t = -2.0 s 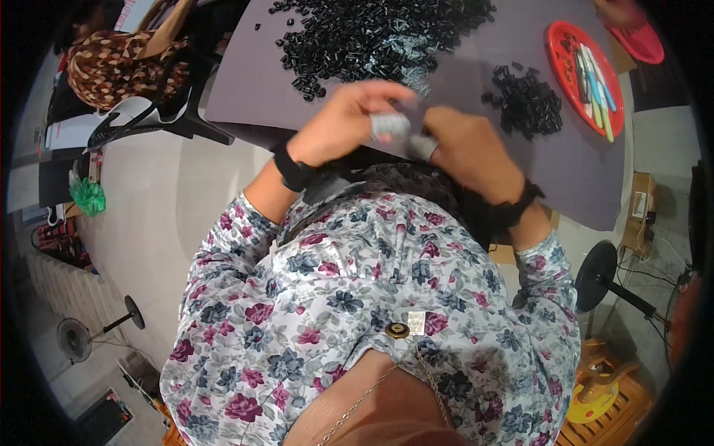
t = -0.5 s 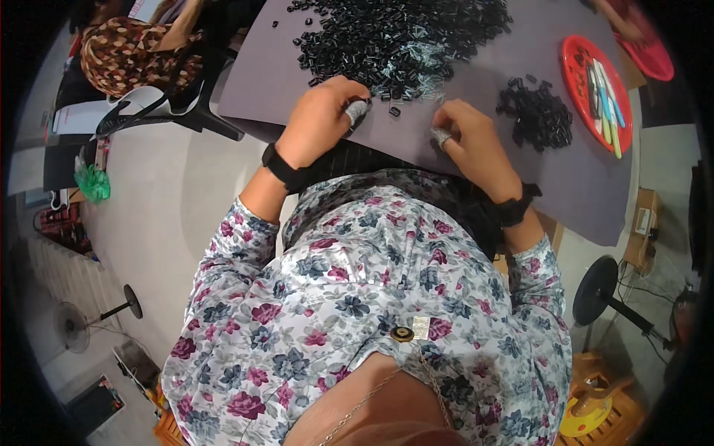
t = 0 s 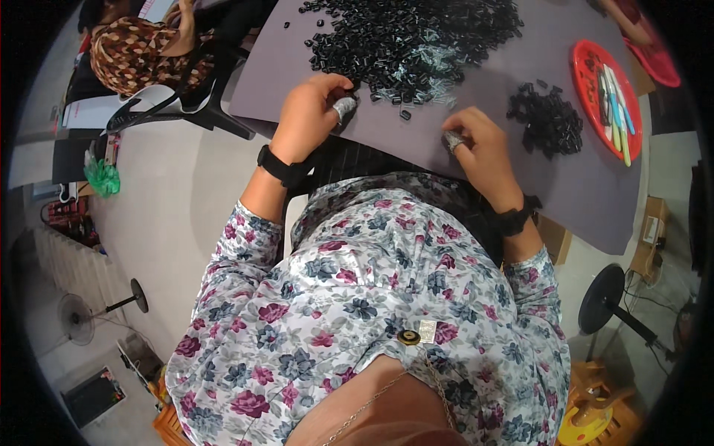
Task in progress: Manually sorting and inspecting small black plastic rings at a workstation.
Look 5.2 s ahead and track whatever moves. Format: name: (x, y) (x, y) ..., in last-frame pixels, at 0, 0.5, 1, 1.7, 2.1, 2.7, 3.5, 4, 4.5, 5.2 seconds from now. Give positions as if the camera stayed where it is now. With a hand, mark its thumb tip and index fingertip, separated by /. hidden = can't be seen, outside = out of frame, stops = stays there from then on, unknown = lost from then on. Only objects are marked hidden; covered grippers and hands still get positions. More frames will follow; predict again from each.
left hand: (334, 105)/(346, 86) (343, 110)/(372, 92) (347, 117)/(372, 97) (356, 118)/(383, 99) (358, 123)/(388, 103) (370, 115)/(388, 103) (351, 92)/(363, 75) (331, 93)/(333, 76) (350, 69)/(355, 48) (326, 89)/(336, 69)

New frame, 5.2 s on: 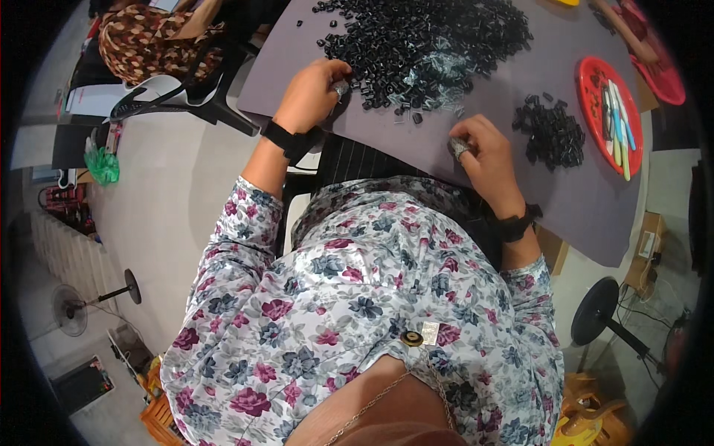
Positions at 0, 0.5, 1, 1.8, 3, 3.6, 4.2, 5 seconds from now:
left hand: (334, 88)/(345, 69) (346, 78)/(368, 57) (334, 104)/(345, 96) (324, 80)/(334, 66) (330, 92)/(333, 86) (338, 94)/(348, 81) (347, 92)/(355, 81) (409, 128)/(420, 123)
right hand: (461, 146)/(458, 134) (463, 146)/(458, 134) (464, 147)/(458, 134) (464, 148)/(458, 135) (463, 146)/(459, 134) (463, 147)/(458, 134) (464, 147)/(459, 134) (437, 143)/(429, 126)

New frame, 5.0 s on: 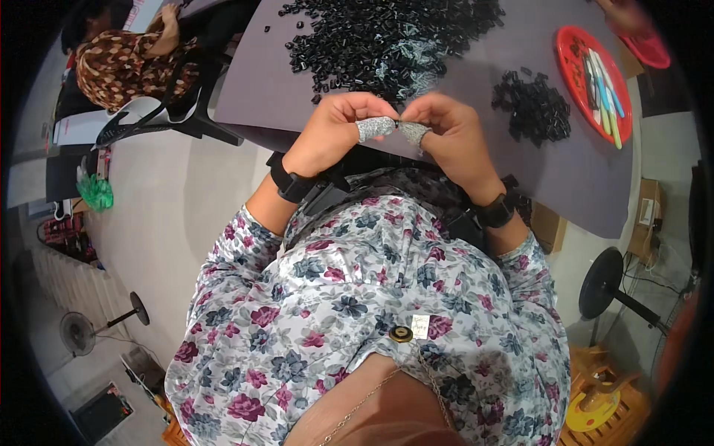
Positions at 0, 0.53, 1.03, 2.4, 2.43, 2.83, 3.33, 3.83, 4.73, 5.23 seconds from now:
small black plastic ring: (397, 122) (401, 120) (405, 131) (399, 122) (398, 122) (396, 121) (405, 129) (406, 132) (390, 125) (382, 122)
left hand: (383, 122)/(395, 115) (389, 121)/(400, 113) (392, 136)/(403, 129) (391, 125)/(407, 121) (390, 124)/(406, 120) (386, 118)/(396, 115) (397, 122)/(402, 124) (399, 126)/(405, 127) (389, 143)/(400, 141) (361, 129)/(377, 124)
right hand: (414, 134)/(403, 117) (423, 127)/(415, 101) (416, 140)/(405, 119) (426, 140)/(413, 115) (428, 139)/(414, 116) (425, 136)/(414, 118) (420, 136)/(408, 111) (417, 136)/(406, 110) (410, 146)/(400, 131) (409, 116)/(393, 102)

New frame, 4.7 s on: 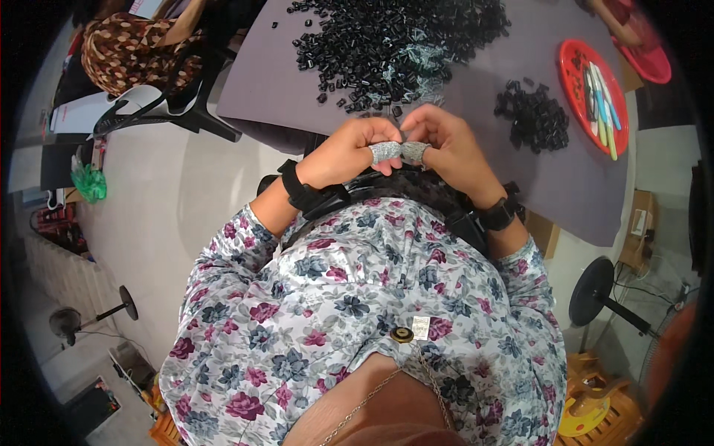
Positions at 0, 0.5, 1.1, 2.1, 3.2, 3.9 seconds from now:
small black plastic ring: (397, 110) (396, 110) hidden hidden hidden (415, 130)
left hand: (392, 145)/(404, 143) (365, 129)/(381, 125) (375, 133)/(391, 130) (368, 140)/(396, 137) (369, 140)/(397, 136) (389, 135)/(401, 136)
right hand: (413, 149)/(404, 133) (413, 119)/(398, 105) (426, 129)/(412, 116) (427, 138)/(412, 124) (430, 136)/(415, 120) (429, 140)/(415, 128)

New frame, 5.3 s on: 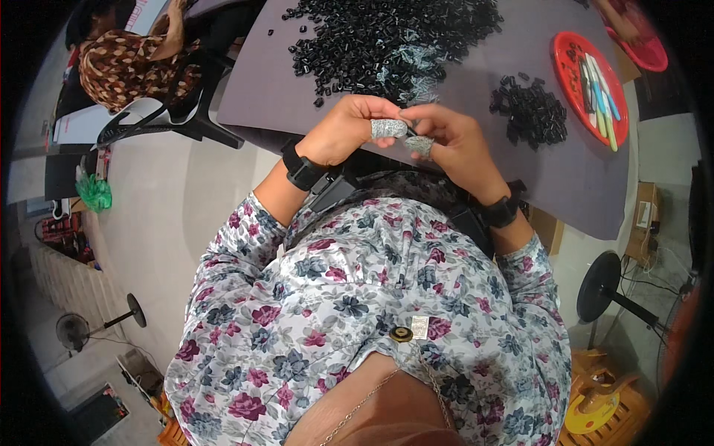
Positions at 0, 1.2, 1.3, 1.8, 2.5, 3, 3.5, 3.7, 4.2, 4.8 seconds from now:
left hand: (393, 123)/(407, 117) (402, 156)/(425, 133) (402, 140)/(419, 117) (339, 109)/(350, 97) (348, 114)/(366, 100) (335, 103)/(348, 87) (319, 90)/(322, 78) (315, 91)/(320, 79) (315, 94)/(325, 80) (320, 104)/(321, 98)
right hand: (423, 144)/(401, 116) (410, 167)/(418, 157) (421, 156)/(428, 145) (447, 117)/(434, 103) (418, 122)/(415, 114) (432, 132)/(427, 122) stops

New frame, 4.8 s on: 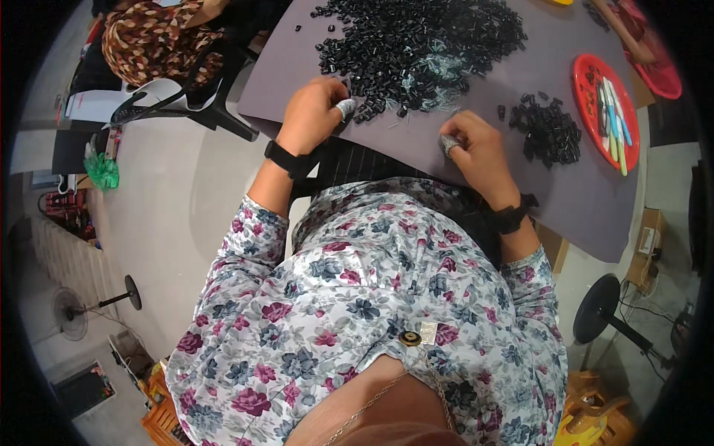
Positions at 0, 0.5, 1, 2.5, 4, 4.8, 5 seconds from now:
small black plastic ring: hidden hidden (424, 122) (392, 113) (402, 113) (421, 123) (422, 123)
left hand: (341, 104)/(342, 98) (355, 88)/(360, 84) (410, 124)/(422, 119) (382, 114)/(390, 109) (389, 115)/(398, 109) (406, 126)/(417, 121) (407, 125)/(417, 119)
right hand: (451, 142)/(448, 131) (448, 140)/(446, 131) (438, 136)/(430, 124) (449, 122)/(437, 106) (451, 118)/(445, 109) (445, 136)/(430, 124) (446, 136)/(431, 124)

